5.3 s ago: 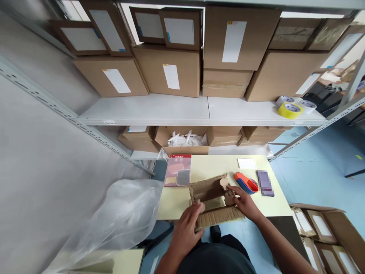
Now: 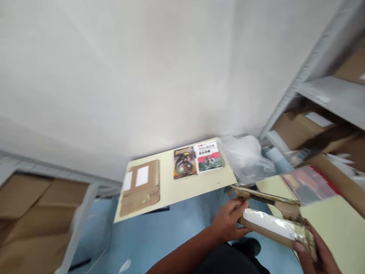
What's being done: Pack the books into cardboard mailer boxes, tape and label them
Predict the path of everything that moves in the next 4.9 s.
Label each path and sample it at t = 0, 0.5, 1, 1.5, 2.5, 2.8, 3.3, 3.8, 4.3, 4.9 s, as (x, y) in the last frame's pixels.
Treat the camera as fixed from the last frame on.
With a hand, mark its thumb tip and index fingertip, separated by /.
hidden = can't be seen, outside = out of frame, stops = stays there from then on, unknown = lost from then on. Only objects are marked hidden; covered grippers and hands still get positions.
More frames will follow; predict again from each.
small cardboard mailer box: (271, 219) outside outside outside outside outside outside outside outside outside
left hand: (253, 233)/(249, 202) (312, 228)/(301, 194) (361, 244)/(353, 235) outside/(355, 234) (328, 256)/(333, 221) (315, 234)/(344, 220) (329, 237)/(350, 229) (358, 264)/outside outside outside

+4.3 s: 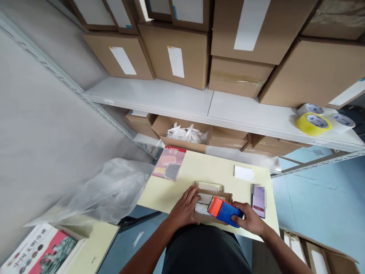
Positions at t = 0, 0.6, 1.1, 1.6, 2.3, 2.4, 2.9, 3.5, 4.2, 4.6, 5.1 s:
small cardboard mailer box: (209, 202) (199, 203) (199, 203) (199, 203) (207, 206) (208, 205) (214, 205) (216, 205) (217, 204) (209, 199) (209, 195)
orange and blue tape dispenser: (225, 211) (223, 214) (212, 212) (214, 213) (212, 211) (211, 211) (214, 210) (219, 209) (236, 206) (225, 205) (242, 200)
left hand: (198, 224)/(201, 200) (204, 204)/(209, 205) (181, 201)/(185, 205) (185, 200)/(187, 207) (202, 221)/(200, 194) (204, 219)/(204, 194) (201, 213)/(204, 193) (198, 208)/(204, 192) (204, 220)/(206, 191) (211, 222)/(214, 189) (208, 218)/(211, 188)
right hand: (233, 216)/(233, 216) (228, 220)/(229, 220) (216, 215)/(214, 213) (218, 216)/(219, 215) (217, 215)/(219, 214) (218, 214)/(220, 214) (220, 213)/(220, 213) (225, 212)/(224, 210) (242, 211)/(243, 209) (234, 208)/(233, 206) (249, 202)/(249, 202)

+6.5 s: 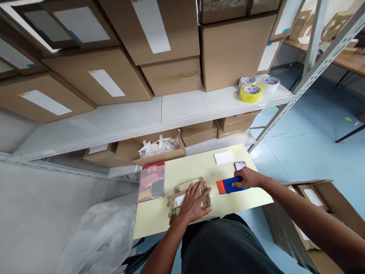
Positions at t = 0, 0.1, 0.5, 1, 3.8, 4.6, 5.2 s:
small cardboard mailer box: (189, 202) (190, 201) (190, 201) (188, 204) (190, 201) (188, 184) (181, 186)
orange and blue tape dispenser: (232, 185) (232, 186) (225, 192) (236, 188) (221, 179) stops
right hand: (234, 185)/(239, 183) (235, 187)/(239, 184) (224, 191)/(229, 186) (221, 190)/(220, 189) (206, 201)/(209, 188) (206, 196)/(205, 189) (202, 186)/(203, 182)

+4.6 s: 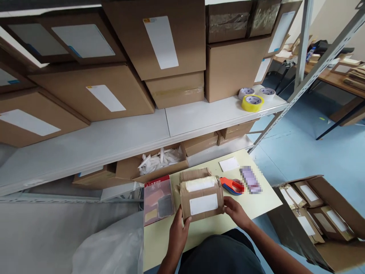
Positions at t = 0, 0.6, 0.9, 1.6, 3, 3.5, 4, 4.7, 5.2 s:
red and pink book: (158, 199) (158, 199) (158, 199) (158, 199) (158, 201) (160, 218) (134, 211) (161, 201) (153, 227)
left hand: (188, 217)/(185, 207) (170, 214)/(175, 209) (190, 214)/(193, 198) (192, 199)/(185, 180) (150, 207)/(149, 207) (146, 220)/(144, 217) (142, 230)/(137, 221) (158, 221)/(157, 205) (144, 242)/(158, 218)
right hand: (223, 207)/(219, 200) (217, 197)/(216, 192) (208, 209)/(201, 201) (209, 197)/(208, 186) (161, 209)/(162, 199) (166, 225)/(165, 222) (151, 231)/(154, 217) (151, 248)/(162, 205) (156, 234)/(166, 204)

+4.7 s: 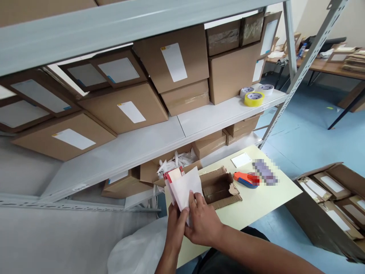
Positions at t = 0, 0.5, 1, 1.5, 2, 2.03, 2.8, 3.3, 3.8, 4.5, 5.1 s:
small cardboard mailer box: (217, 188) (217, 188) (217, 188) (217, 188) (217, 188) (217, 188) (214, 190) (214, 187) (216, 188) (219, 200) (207, 200)
red and pink book: (185, 192) (183, 211) (189, 213) (207, 198) (210, 190) (210, 189) (215, 181) (216, 185) (219, 183) (215, 182) (211, 186)
left hand: (186, 207)/(182, 196) (179, 220)/(185, 206) (182, 218)/(190, 205) (203, 212)/(202, 190) (209, 201)/(204, 178) (209, 199)/(204, 177) (209, 191)/(214, 173) (211, 195)/(217, 179) (213, 190)/(221, 172) (211, 192)/(212, 170) (204, 198)/(209, 178)
right hand: (184, 228)/(187, 192) (188, 211)/(191, 189) (192, 209)/(199, 179) (212, 213)/(203, 189) (212, 202)/(208, 184) (212, 200)/(208, 183) (233, 186)/(231, 175) (237, 185)/(232, 178) (237, 186)/(233, 184) (235, 187)/(231, 178) (227, 181)/(227, 187)

